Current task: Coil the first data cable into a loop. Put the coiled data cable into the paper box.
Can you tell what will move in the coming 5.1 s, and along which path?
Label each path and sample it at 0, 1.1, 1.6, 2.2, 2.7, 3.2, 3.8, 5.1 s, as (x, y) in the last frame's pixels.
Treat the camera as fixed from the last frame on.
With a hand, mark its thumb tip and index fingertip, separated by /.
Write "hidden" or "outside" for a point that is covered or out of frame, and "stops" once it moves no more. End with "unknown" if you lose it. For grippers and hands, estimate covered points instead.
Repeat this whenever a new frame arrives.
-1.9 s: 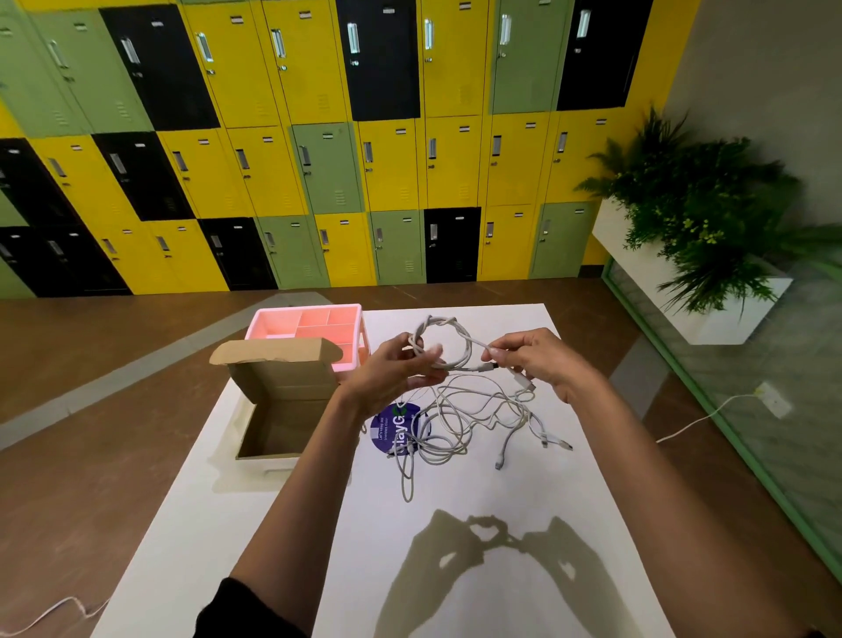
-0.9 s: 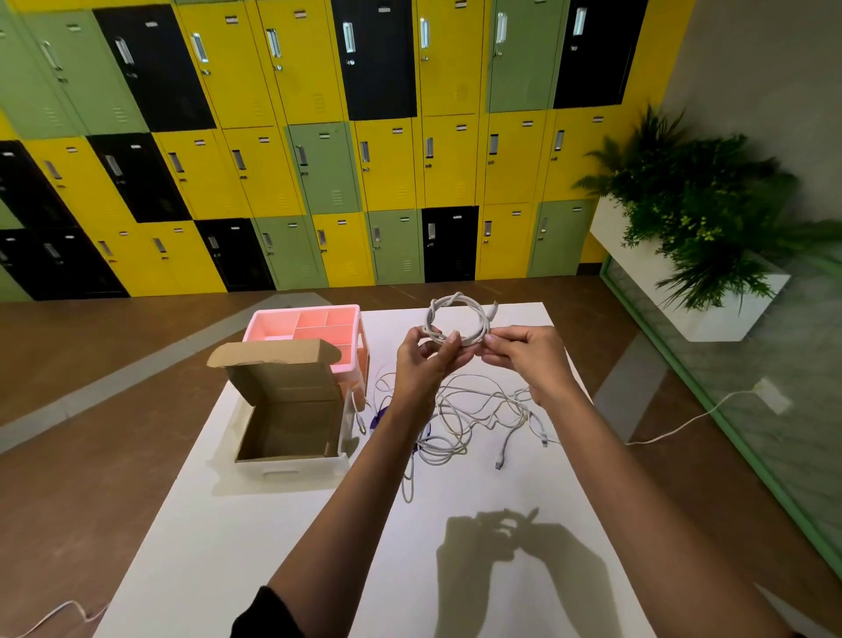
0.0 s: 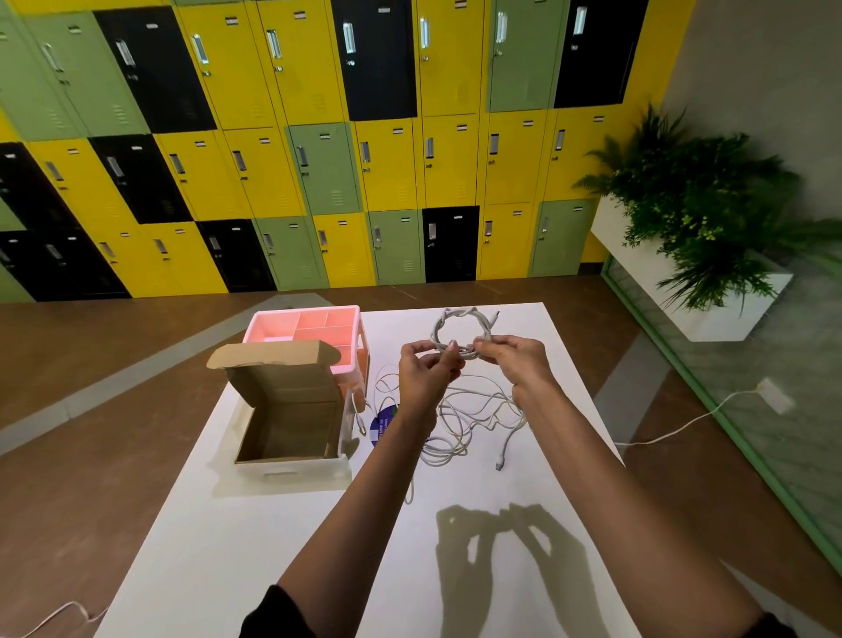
white data cable: (462, 333) (459, 352) (457, 356) (475, 378) (434, 391) (375, 397) (301, 422) (271, 439)
left hand: (454, 343)/(436, 344) (447, 355)/(457, 358) (435, 356)/(446, 355) (460, 381)/(466, 375) (420, 396)/(428, 392) (361, 398)/(372, 398) (285, 431)/(291, 428) (250, 436)/(249, 427)
right hand: (474, 346)/(476, 341) (469, 359)/(476, 354) (465, 361)/(460, 357) (486, 376)/(483, 375) (450, 382)/(443, 390) (399, 397)/(390, 397) (315, 432)/(318, 423) (303, 433)/(303, 427)

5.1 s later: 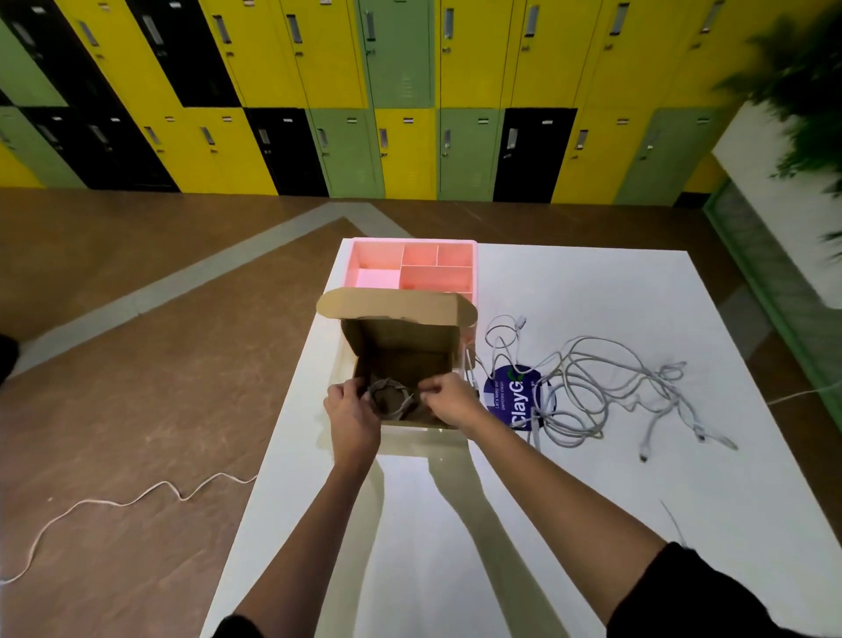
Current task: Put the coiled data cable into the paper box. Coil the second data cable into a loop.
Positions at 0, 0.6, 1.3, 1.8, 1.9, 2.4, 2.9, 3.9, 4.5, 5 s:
light gray data cable: (599, 375) (599, 375) (602, 377) (630, 311) (646, 302) (584, 325) (574, 348) (591, 325) (584, 330) (570, 281)
left hand: (364, 393)/(360, 379) (512, 397)/(510, 403) (591, 364)/(598, 395) (615, 313)/(636, 363) (628, 322)/(650, 368) (600, 310)/(631, 286) (605, 340)/(605, 319) (629, 314)/(651, 343) (628, 327)/(644, 355) (605, 266)/(677, 271)
right hand: (422, 395)/(418, 385) (605, 390)/(589, 389) (595, 386)/(580, 363) (676, 297)/(662, 309) (706, 281)/(686, 295) (641, 366)/(626, 381) (636, 387)/(639, 409) (675, 295)/(656, 331) (657, 305)/(647, 317) (646, 344)/(637, 366)

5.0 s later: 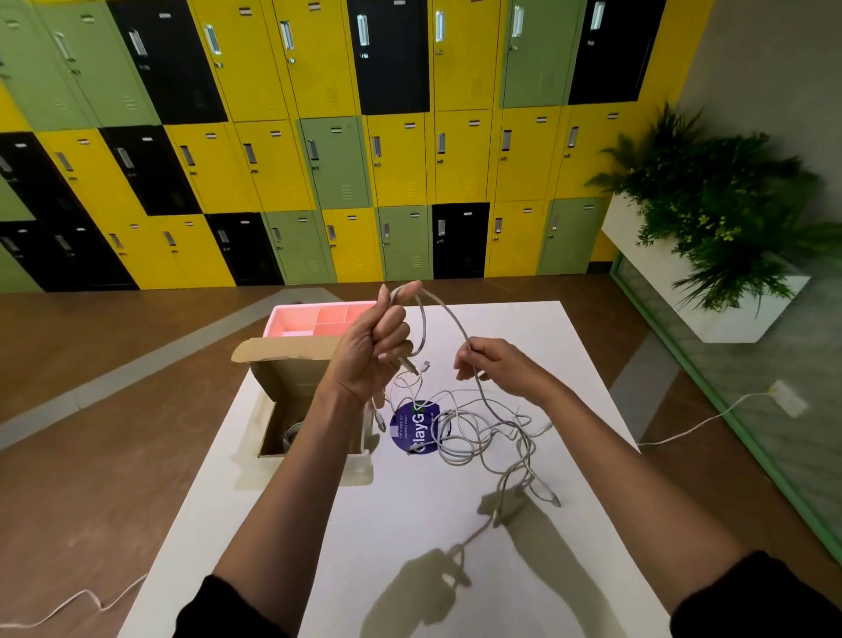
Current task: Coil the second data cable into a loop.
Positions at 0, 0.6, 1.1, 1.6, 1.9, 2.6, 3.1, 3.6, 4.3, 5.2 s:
light gray data cable: (428, 320) (405, 358) (417, 356) (438, 351) (435, 352) (435, 355) (436, 354) (421, 342) (417, 344) (410, 355)
left hand: (391, 291)/(424, 288) (390, 307)/(397, 292) (408, 328)/(407, 320) (427, 333)/(462, 343) (428, 332)/(428, 348) (418, 334)/(429, 347) (414, 329)/(414, 347) (395, 316)/(390, 334) (399, 312)/(423, 301) (427, 344)/(420, 335)
right hand: (463, 353)/(457, 368) (424, 381)/(414, 398) (428, 326)/(441, 347) (432, 305)/(440, 315) (436, 306)/(433, 329) (440, 351)/(437, 358) (438, 328)/(451, 351) (461, 331)/(456, 351) (459, 406)/(443, 415) (452, 362)/(441, 365)

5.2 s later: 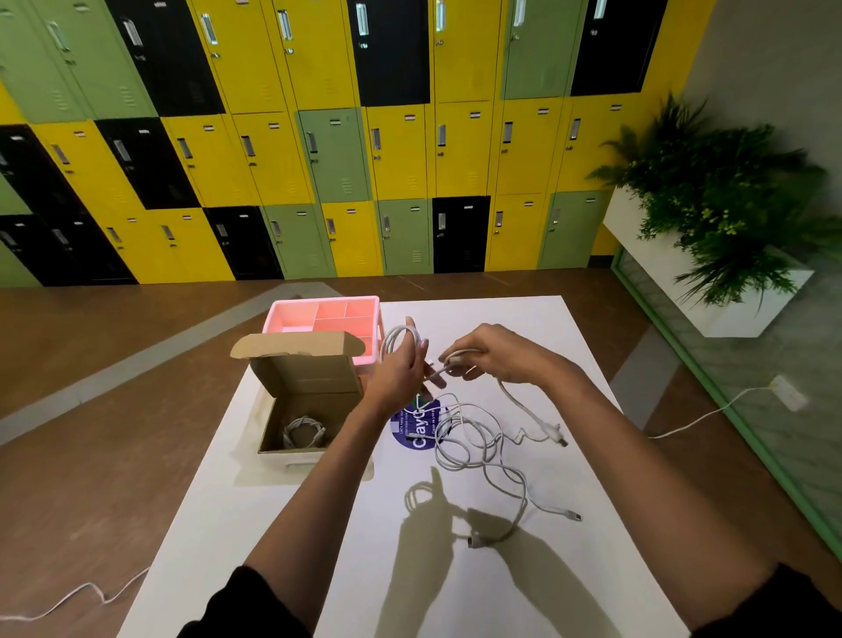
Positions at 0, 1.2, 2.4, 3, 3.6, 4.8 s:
light gray data cable: (410, 351) (432, 356) (448, 362) (452, 352) (450, 352) (452, 363)
left hand: (428, 340)/(421, 331) (430, 327)/(421, 349) (436, 331)/(425, 357) (427, 327)/(438, 354) (427, 323)/(422, 355) (437, 333)/(418, 357)
right hand: (454, 358)/(442, 362) (444, 382)/(439, 407) (460, 322)/(443, 335) (460, 309)/(466, 340) (457, 311)/(464, 343) (492, 312)/(488, 316)

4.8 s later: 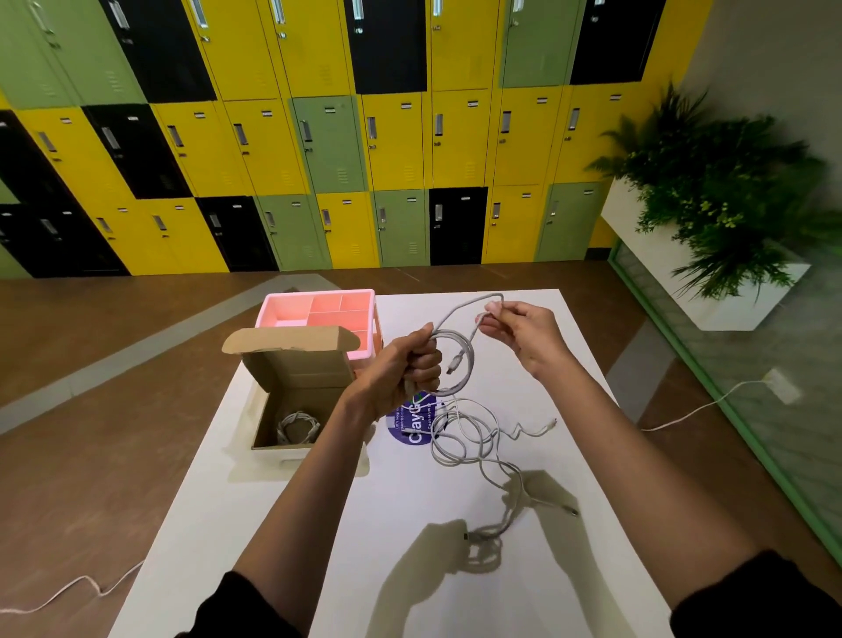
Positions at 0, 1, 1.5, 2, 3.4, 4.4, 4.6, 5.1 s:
light gray data cable: (449, 359) (439, 350) (430, 347) (440, 363) (440, 361) (447, 369) (451, 371) (438, 358)
left hand: (433, 328)/(413, 354) (417, 319)/(415, 349) (408, 316)/(414, 347) (425, 335)/(436, 360) (428, 329)/(435, 355) (429, 342)/(443, 363) (439, 344)/(454, 352) (435, 333)/(440, 343)
right hand: (489, 307)/(486, 311) (441, 358)/(455, 343) (446, 367)/(434, 357) (446, 332)/(423, 330) (439, 372)/(457, 367) (472, 330)/(465, 342) (477, 324)/(469, 337) (488, 348)/(478, 352)

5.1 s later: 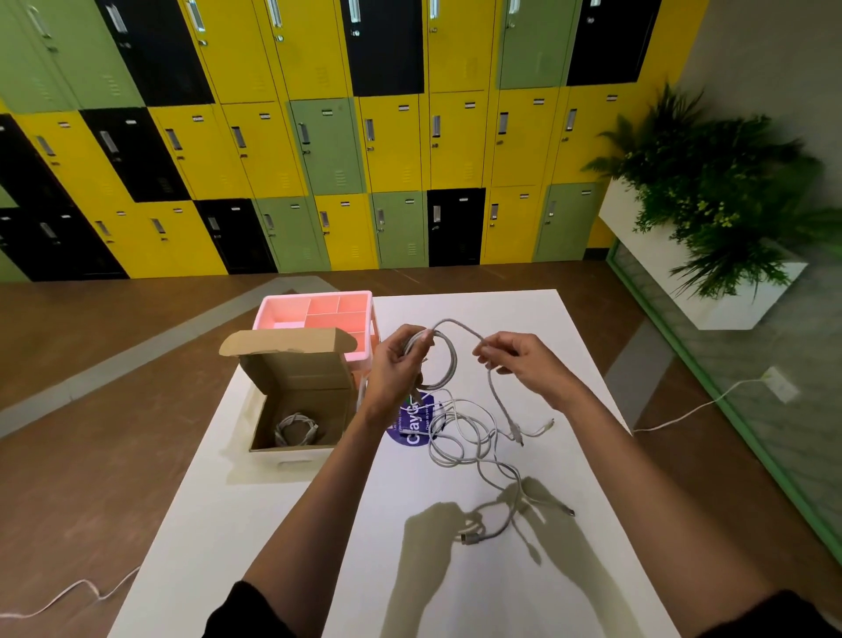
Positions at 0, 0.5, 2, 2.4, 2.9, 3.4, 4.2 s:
light gray data cable: (434, 359) (441, 364) (429, 358) (418, 368) (419, 362) (441, 358) (450, 362)
left hand: (430, 334)/(436, 344) (436, 342)/(445, 348) (426, 333)/(431, 338) (417, 343)/(418, 350) (410, 340)/(414, 348) (424, 342)/(426, 350) (458, 335)/(458, 339)
right hand: (484, 348)/(474, 353) (489, 336)/(490, 335) (458, 375)/(443, 369) (460, 368)/(439, 374) (489, 324)/(477, 329) (506, 309)/(494, 309) (501, 317)/(490, 310)

